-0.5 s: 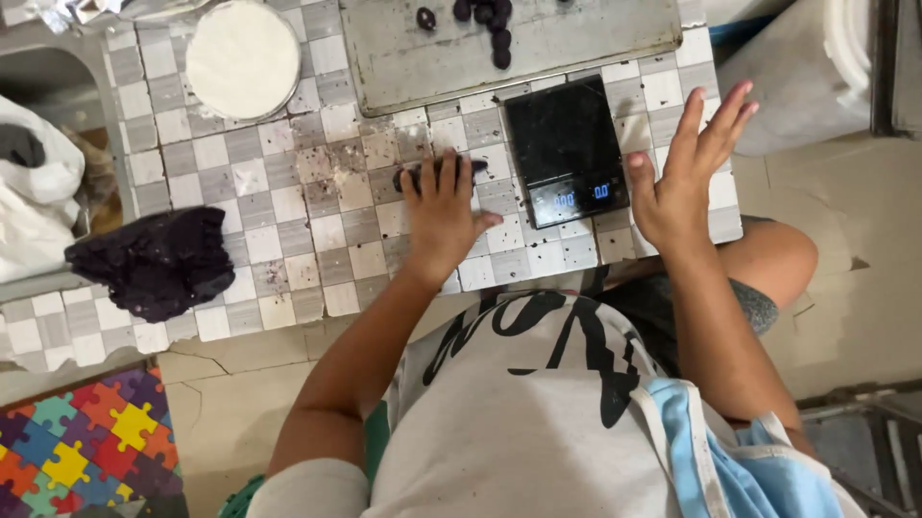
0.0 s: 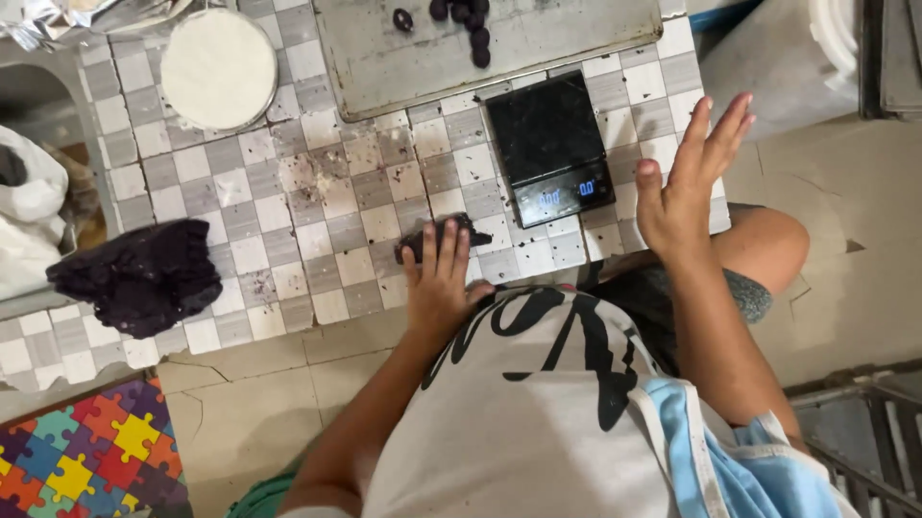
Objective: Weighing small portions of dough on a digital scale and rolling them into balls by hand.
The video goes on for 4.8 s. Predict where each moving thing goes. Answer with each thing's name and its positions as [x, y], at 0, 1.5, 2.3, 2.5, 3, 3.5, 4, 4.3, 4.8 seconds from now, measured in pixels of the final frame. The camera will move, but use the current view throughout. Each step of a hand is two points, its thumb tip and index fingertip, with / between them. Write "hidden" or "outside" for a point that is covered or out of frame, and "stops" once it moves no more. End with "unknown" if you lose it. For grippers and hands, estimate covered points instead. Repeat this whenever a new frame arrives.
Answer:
dark purple dough log: [441, 240] [436, 245] [329, 206] [295, 181] [356, 206] [361, 202] [372, 255] [379, 249] [386, 231]
left hand: [488, 268]/[455, 211] [496, 251]/[464, 203] [339, 200]/[309, 162] [295, 146]/[250, 111] [337, 144]/[295, 129] [399, 151]/[354, 121] [380, 247]/[353, 207] [406, 278]/[374, 232] [393, 261]/[359, 228]
right hand: [649, 162]/[711, 101] [604, 187]/[646, 128] [699, 169]/[749, 129] [676, 153]/[719, 106] [675, 160]/[717, 111] [384, 171]/[396, 88] [358, 231]/[340, 176] [384, 277]/[358, 229] [408, 247]/[394, 190]

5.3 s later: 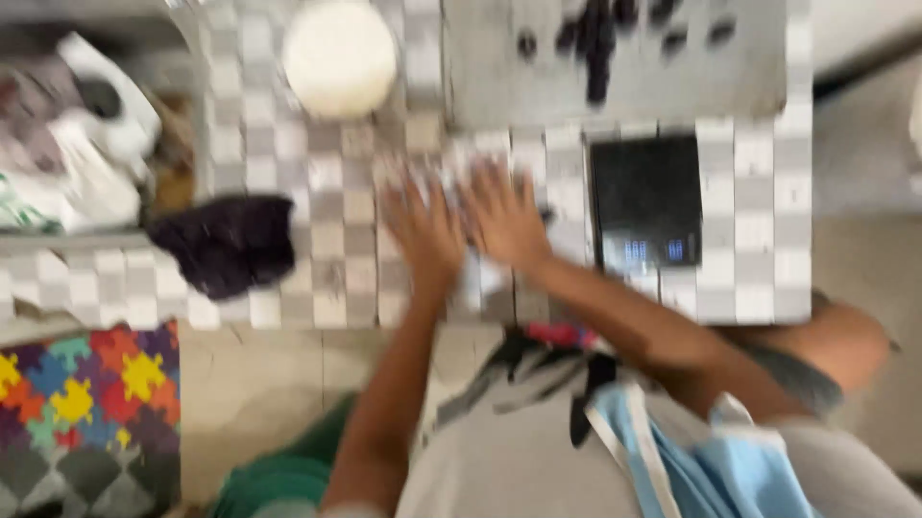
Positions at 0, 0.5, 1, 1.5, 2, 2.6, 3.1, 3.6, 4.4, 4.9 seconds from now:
dark purple dough log: [470, 223] [462, 219] [498, 272] [498, 272] [498, 272] [498, 272] [486, 256] [483, 258] stops
small dark purple dough piece: hidden hidden hidden hidden hidden hidden hidden [568, 238] [614, 224] [645, 215]
left hand: [463, 238]/[441, 207] [445, 197]/[402, 167] [491, 207]/[506, 176] [566, 221]/[584, 201] [591, 237]/[611, 215] [601, 241]/[621, 229] [559, 260]/[549, 226] [544, 248]/[540, 235] [554, 261]/[543, 234] [541, 252]/[527, 227]
right hand: [469, 244]/[462, 206] [469, 202]/[481, 148] [546, 254]/[568, 185] [574, 255]/[587, 207] [601, 270]/[595, 230] [620, 271]/[604, 245] [614, 246]/[611, 217] [547, 253]/[548, 233] [777, 177]/[737, 217] [622, 219]/[621, 202]

